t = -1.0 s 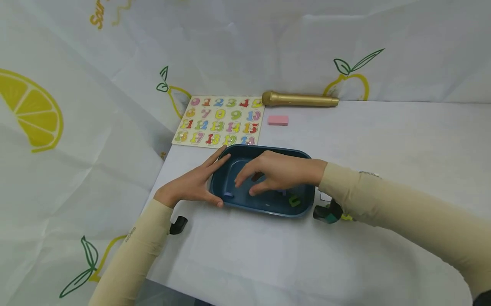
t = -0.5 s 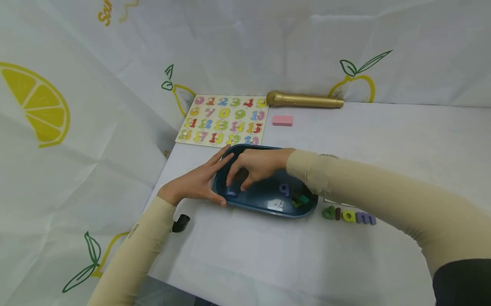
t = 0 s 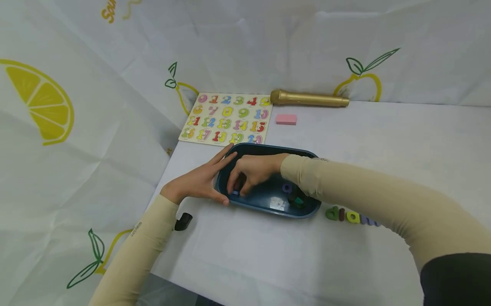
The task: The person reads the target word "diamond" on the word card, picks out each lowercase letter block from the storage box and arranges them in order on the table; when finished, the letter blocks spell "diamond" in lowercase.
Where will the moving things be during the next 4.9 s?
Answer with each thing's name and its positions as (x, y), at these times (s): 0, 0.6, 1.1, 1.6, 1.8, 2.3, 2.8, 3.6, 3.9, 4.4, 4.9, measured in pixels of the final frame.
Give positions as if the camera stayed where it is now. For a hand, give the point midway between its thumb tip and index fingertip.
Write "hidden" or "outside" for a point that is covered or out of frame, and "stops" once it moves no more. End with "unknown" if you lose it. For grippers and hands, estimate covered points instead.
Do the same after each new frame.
purple letter o block: (235, 193) (237, 195) (246, 184) (303, 154) (336, 155) (387, 181) (397, 210) (392, 224) stops
right hand: (240, 196) (241, 199) (248, 188) (313, 160) (350, 161) (400, 189) (407, 217) (401, 232) (399, 232) (385, 230) (389, 225)

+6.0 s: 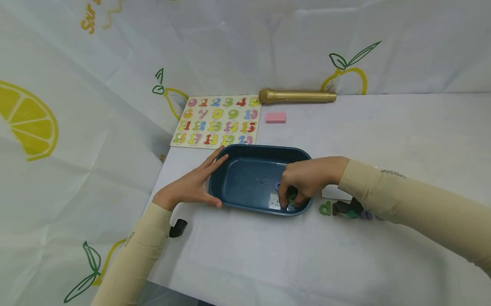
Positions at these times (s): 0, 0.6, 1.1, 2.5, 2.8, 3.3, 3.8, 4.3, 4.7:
green letter n block: (292, 200) (294, 200) (296, 207) (335, 179) (359, 178) (399, 207) (399, 221) stops
right hand: (295, 209) (298, 213) (298, 215) (348, 188) (378, 189) (415, 218) (412, 231) (408, 227) (394, 225)

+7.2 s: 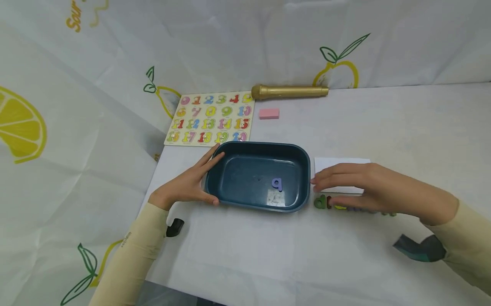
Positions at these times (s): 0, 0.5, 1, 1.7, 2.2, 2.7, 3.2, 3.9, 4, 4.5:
purple letter d block: (277, 184) (277, 184) (273, 188) (272, 176) (284, 160) (319, 157) (356, 167) (404, 192) (409, 202) (404, 210)
right hand: (329, 201) (279, 191) (275, 195) (274, 177) (288, 158) (324, 159) (365, 168) (414, 191) (419, 202) (408, 207)

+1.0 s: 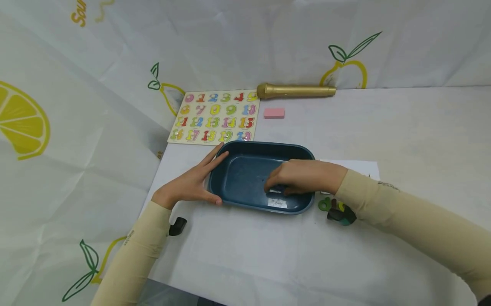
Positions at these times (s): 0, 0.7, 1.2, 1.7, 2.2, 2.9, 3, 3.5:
purple letter d block: (277, 189) (276, 177) (289, 161) (326, 159) (364, 170) (412, 197) (417, 207) (412, 215)
right hand: (280, 196) (279, 178) (294, 159) (332, 162) (373, 171) (424, 196) (428, 207) (416, 212)

